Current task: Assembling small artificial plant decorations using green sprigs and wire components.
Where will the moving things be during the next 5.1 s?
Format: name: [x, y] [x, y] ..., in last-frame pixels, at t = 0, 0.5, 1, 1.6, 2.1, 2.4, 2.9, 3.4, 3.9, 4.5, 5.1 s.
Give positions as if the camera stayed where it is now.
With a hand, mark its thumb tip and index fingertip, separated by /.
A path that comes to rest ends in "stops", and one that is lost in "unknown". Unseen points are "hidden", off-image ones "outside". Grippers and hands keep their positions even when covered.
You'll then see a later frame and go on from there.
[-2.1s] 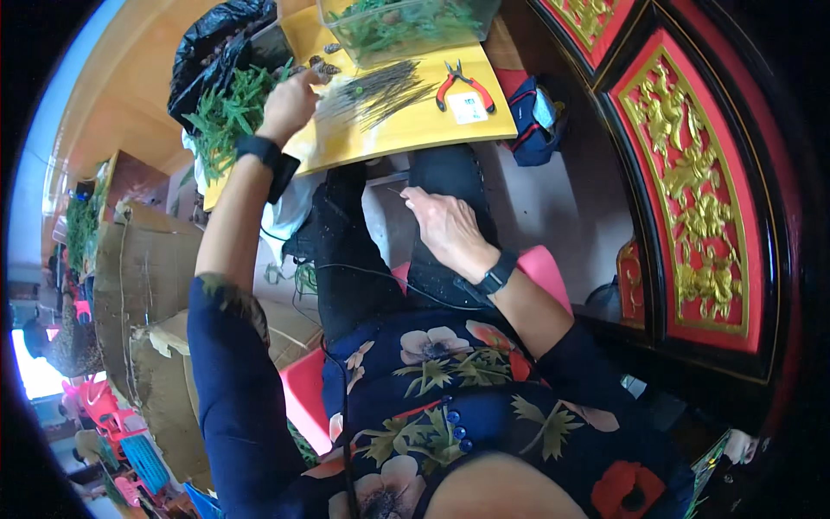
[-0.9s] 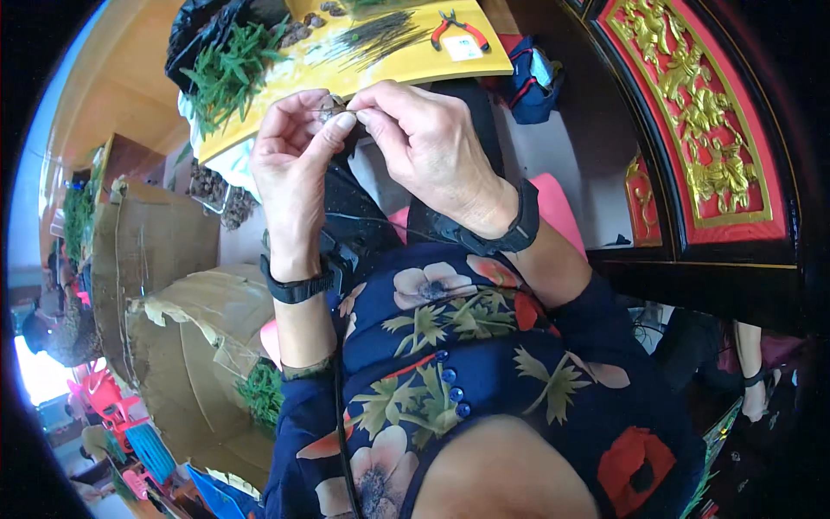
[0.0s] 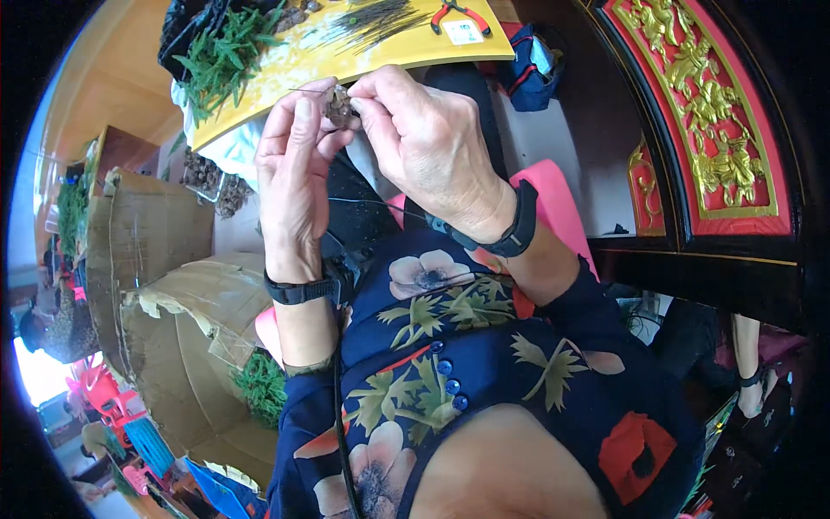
small brown pine cone: [337, 106] [319, 108] [309, 113] [320, 117] [323, 120] [323, 119] [334, 119] [341, 125] [344, 127] [347, 133] [354, 153]
thin dark wire: [350, 109] [314, 105] [302, 108] [339, 115] [344, 113] [343, 116] [318, 99] [331, 106] [332, 105] [334, 103] [364, 109]
left hand: [318, 102]/[324, 83] [278, 112]/[303, 88] [273, 114]/[296, 87] [288, 115]/[311, 92] [294, 111]/[320, 88] [294, 115]/[317, 91] [298, 110]/[327, 94] [310, 109]/[335, 104] [315, 107]/[334, 99] [324, 112]/[332, 100] [346, 125]/[354, 105]
right hand: [367, 103]/[368, 92] [357, 111]/[359, 102] [353, 111]/[353, 105] [365, 103]/[363, 100] [369, 103]/[365, 99] [369, 109]/[366, 106] [377, 91]/[372, 85] [389, 99]/[392, 93] [389, 90]/[394, 86] [369, 100]/[355, 97] [362, 116]/[351, 119]

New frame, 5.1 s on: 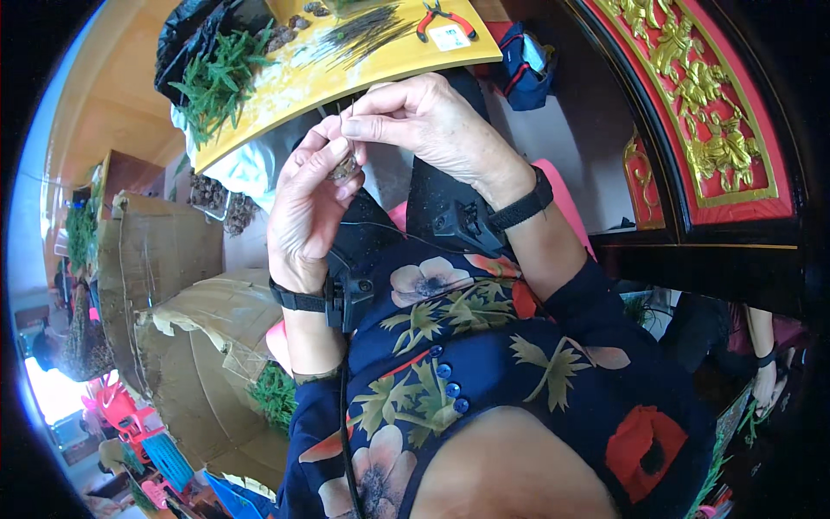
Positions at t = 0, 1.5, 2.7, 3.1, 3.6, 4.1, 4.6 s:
small brown pine cone: [345, 167] [345, 159] [356, 177] [359, 167] [361, 156] [362, 148] [367, 152]
thin dark wire: [351, 125] [347, 145] [351, 137] [356, 129] [360, 121] [363, 114] [367, 124]
left hand: [335, 141]/[342, 120] [341, 145]/[357, 153] [354, 161]/[375, 164] [365, 150]/[373, 152] [348, 132]/[333, 116] [195, 86]/[181, 97] [170, 58]/[173, 55]
right hand: [348, 131]/[339, 135] [364, 137]/[351, 129] [380, 150]/[356, 148] [373, 138]/[365, 120] [355, 120]/[346, 122] [374, 128]/[368, 133] [373, 132]/[368, 138]

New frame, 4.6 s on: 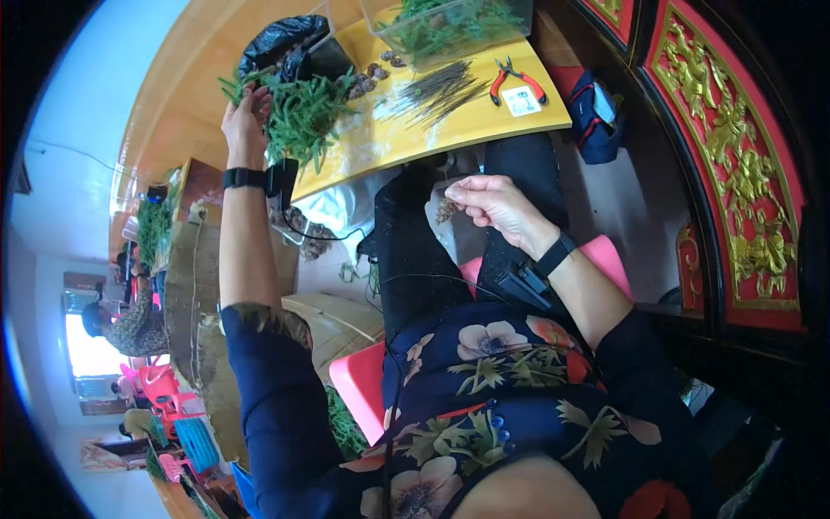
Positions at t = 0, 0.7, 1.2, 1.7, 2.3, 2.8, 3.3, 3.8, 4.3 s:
small brown pine cone: [446, 210] [437, 197] [442, 240] [442, 220] [463, 218] [443, 210] [424, 203] [436, 206] [453, 215]
thin dark wire: [447, 183] [430, 151] hidden hidden hidden hidden hidden hidden hidden
green artificial sprig: [244, 91] [333, 212] [372, 218] [411, 212] [430, 180] [435, 184] [408, 183] [427, 185] [437, 183]
left hand: [255, 91]/[258, 89] [341, 182]/[374, 161] [392, 217]/[430, 216] [385, 196]/[382, 171] [404, 191]/[414, 183] [412, 195]/[421, 180] [377, 193]/[387, 179] [400, 190]/[403, 176] [437, 204]/[433, 187]
right hand: [453, 192]/[448, 196] [444, 168]/[435, 166] [443, 212]/[436, 208] [443, 200]/[444, 197] [463, 190]/[470, 184] [453, 193]/[459, 184] [435, 219]/[434, 193] [441, 217]/[445, 195] [454, 220]/[467, 201]

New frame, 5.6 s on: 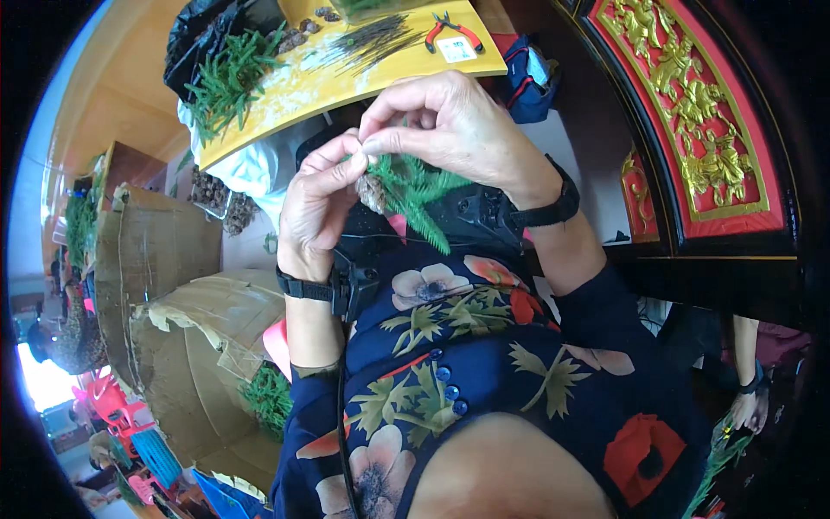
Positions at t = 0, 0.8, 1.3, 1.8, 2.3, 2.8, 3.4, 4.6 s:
small brown pine cone: [372, 193] [364, 191] [371, 197] [340, 210] [341, 182] [341, 162] [314, 157] [329, 179]
green artificial sprig: [410, 189] [404, 185] [408, 194] [398, 213] [367, 151] [352, 141] [321, 138] [364, 166]
red-handled pliers: [449, 29] [449, 29] [449, 29] [449, 29] [449, 29] [446, 36] [342, 130] [369, 117]
left hand: [361, 158]/[370, 150] [368, 151]/[378, 148] [372, 171]/[379, 160] [347, 171]/[357, 172] [348, 142]/[348, 141] [324, 135]/[324, 129] [298, 130]/[298, 128] [315, 140]/[329, 127]
right hand: [372, 142]/[369, 134] [395, 138]/[371, 122] [387, 155]/[386, 145] [380, 159]/[376, 144] [391, 84]/[406, 83] [431, 45]/[460, 33] [358, 130]/[363, 114] [391, 132]/[379, 113]

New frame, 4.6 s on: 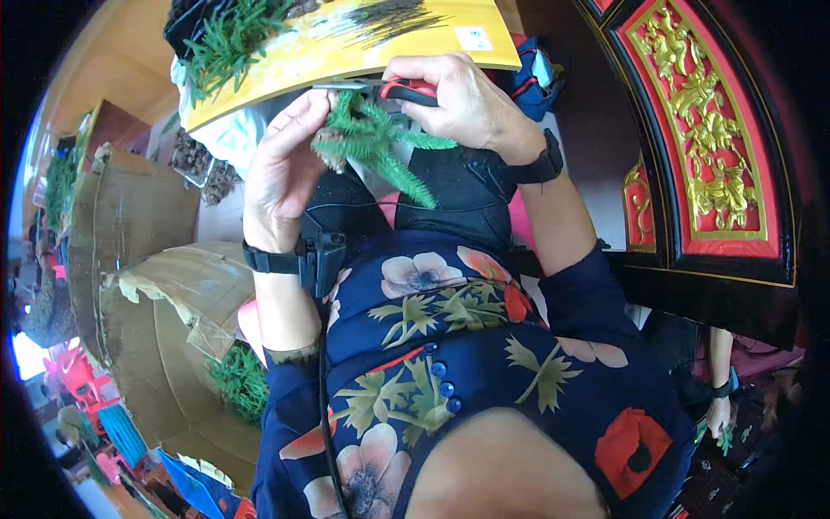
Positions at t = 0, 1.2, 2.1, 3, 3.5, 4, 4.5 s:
small brown pine cone: [329, 151] hidden [294, 123] hidden hidden [340, 122] [345, 128]
green artificial sprig: [370, 140] [344, 100] [320, 117] [325, 102] [342, 106] [368, 113] [380, 123]
red-handled pliers: [384, 88] [370, 93] [310, 84] [403, 110] [405, 108] [400, 101] [413, 108]
left hand: [321, 105]/[337, 94] [319, 93]/[323, 90] [284, 98]/[286, 91] [300, 89]/[303, 84] [312, 100]/[316, 87] [330, 96]/[339, 87] [343, 106]/[353, 100]
right hand: [400, 109]/[390, 88] [399, 112]/[393, 94] [359, 79]/[357, 58] [382, 133]/[389, 119] [392, 142]/[397, 126] [425, 128]/[416, 100] [438, 128]/[428, 109]

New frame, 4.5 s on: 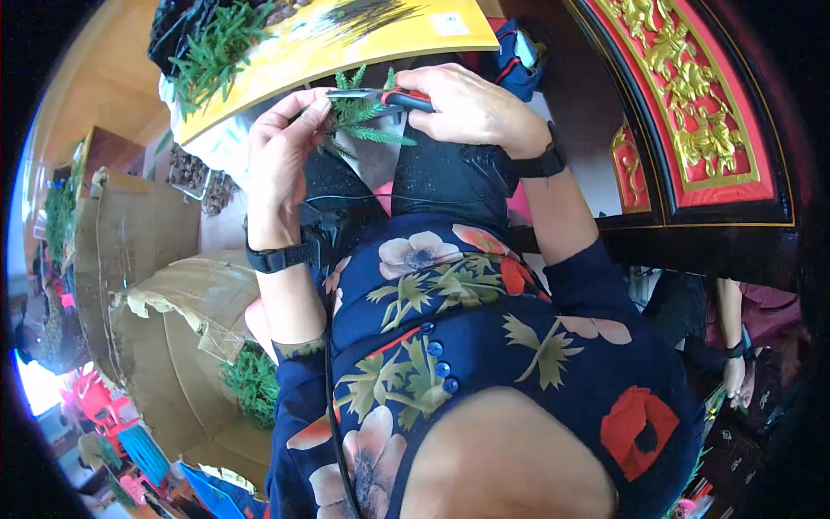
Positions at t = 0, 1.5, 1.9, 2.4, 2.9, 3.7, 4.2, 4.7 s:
small brown pine cone: [327, 122] [328, 128] [322, 128] [315, 131] [319, 140] [327, 139] hidden hidden
green artificial sprig: [359, 114] [362, 126] [355, 123] [351, 120] [357, 131] [372, 137] outside hidden
red-handled pliers: [386, 96] [386, 100] [381, 101] [378, 102] [378, 107] [389, 105] outside [457, 4]
left hand: [323, 102]/[332, 95] [312, 101]/[325, 95] [312, 105]/[322, 103] [308, 107]/[314, 106] [306, 117]/[307, 117] [316, 119]/[324, 114] [119, 175]/[115, 137] unknown
right hand: [416, 113]/[405, 97] [411, 115]/[399, 100] [404, 115]/[400, 98] [400, 117]/[398, 96] [409, 121]/[400, 105] [407, 116]/[396, 95] outside [440, 17]/[472, 4]

